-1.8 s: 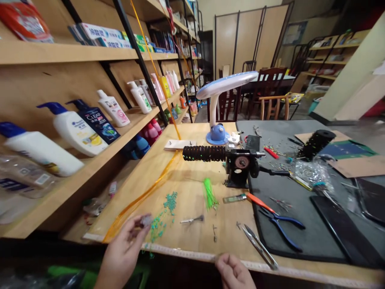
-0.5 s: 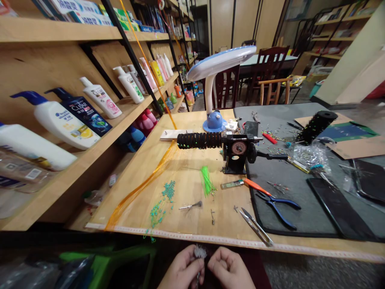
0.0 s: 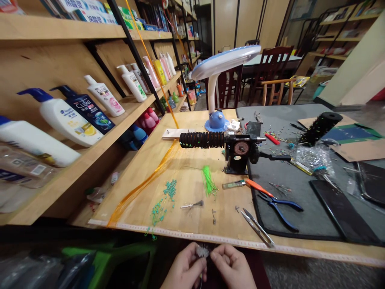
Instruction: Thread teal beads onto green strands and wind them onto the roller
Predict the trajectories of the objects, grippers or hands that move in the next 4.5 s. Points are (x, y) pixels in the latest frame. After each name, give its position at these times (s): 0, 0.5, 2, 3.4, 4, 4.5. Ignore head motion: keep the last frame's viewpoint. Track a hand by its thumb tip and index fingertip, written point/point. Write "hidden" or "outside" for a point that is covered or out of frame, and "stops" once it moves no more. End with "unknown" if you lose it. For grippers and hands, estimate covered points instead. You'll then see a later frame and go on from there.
right hand: (211, 252)/(214, 261) (209, 252)/(216, 261) (202, 265)/(210, 275) (208, 256)/(214, 265) (216, 247)/(219, 258) (214, 250)/(219, 261)

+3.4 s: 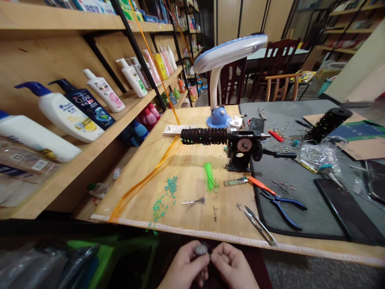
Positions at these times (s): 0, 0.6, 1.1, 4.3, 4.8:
gray-tipped bundle of thin lines: (201, 250) (202, 248) (199, 248) (151, 189) (151, 189)
left hand: (214, 254)/(207, 261) (214, 252)/(207, 257) (210, 254)/(204, 258) (190, 225)/(188, 236) unknown
right hand: (210, 252)/(215, 261) (218, 244)/(221, 254) (215, 247)/(220, 258) unknown

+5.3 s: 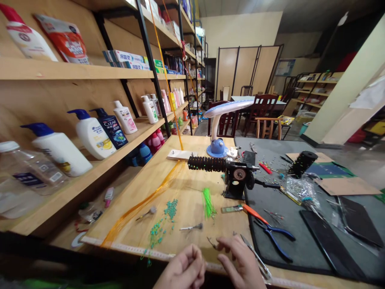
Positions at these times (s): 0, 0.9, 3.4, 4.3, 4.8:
left hand: (204, 257)/(197, 266) (227, 265)/(220, 273) (223, 273)/(221, 285) (184, 246)/(185, 250) (159, 258)/(158, 266)
right hand: (219, 256)/(214, 243) (228, 256)/(227, 266) unknown

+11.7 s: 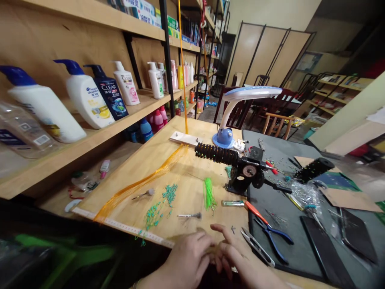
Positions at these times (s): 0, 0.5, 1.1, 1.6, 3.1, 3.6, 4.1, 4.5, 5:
left hand: (208, 256)/(218, 254) (213, 248)/(217, 255) (219, 249)/(217, 254) (219, 255)/(217, 256) (210, 262)/(218, 255) (215, 264)/(215, 265) (192, 266)/(191, 266) (207, 258)/(209, 258) (210, 259)/(207, 267)
right hand: (220, 243)/(210, 229) (223, 240)/(211, 231) (223, 239)/(211, 228) (224, 237)/(217, 233) (224, 237)/(219, 232) (217, 240)/(209, 234) (215, 245)/(213, 253) (213, 242)/(213, 251) (221, 222)/(225, 233)

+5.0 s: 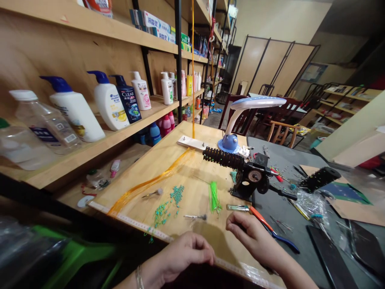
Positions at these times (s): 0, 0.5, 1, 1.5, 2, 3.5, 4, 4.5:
left hand: (217, 257)/(213, 265) (210, 260)/(210, 269) (203, 255)/(209, 253) (223, 244)/(228, 252) (213, 245)/(214, 242) (216, 241)/(216, 245) (231, 231)/(229, 239) (218, 236)/(213, 240)
right hand: (227, 223)/(231, 234) (230, 217)/(235, 229) (228, 225)/(228, 232) (222, 227)/(214, 232) (230, 235)/(228, 240) (238, 212)/(248, 223) (228, 224)/(237, 237) (238, 213)/(245, 228)

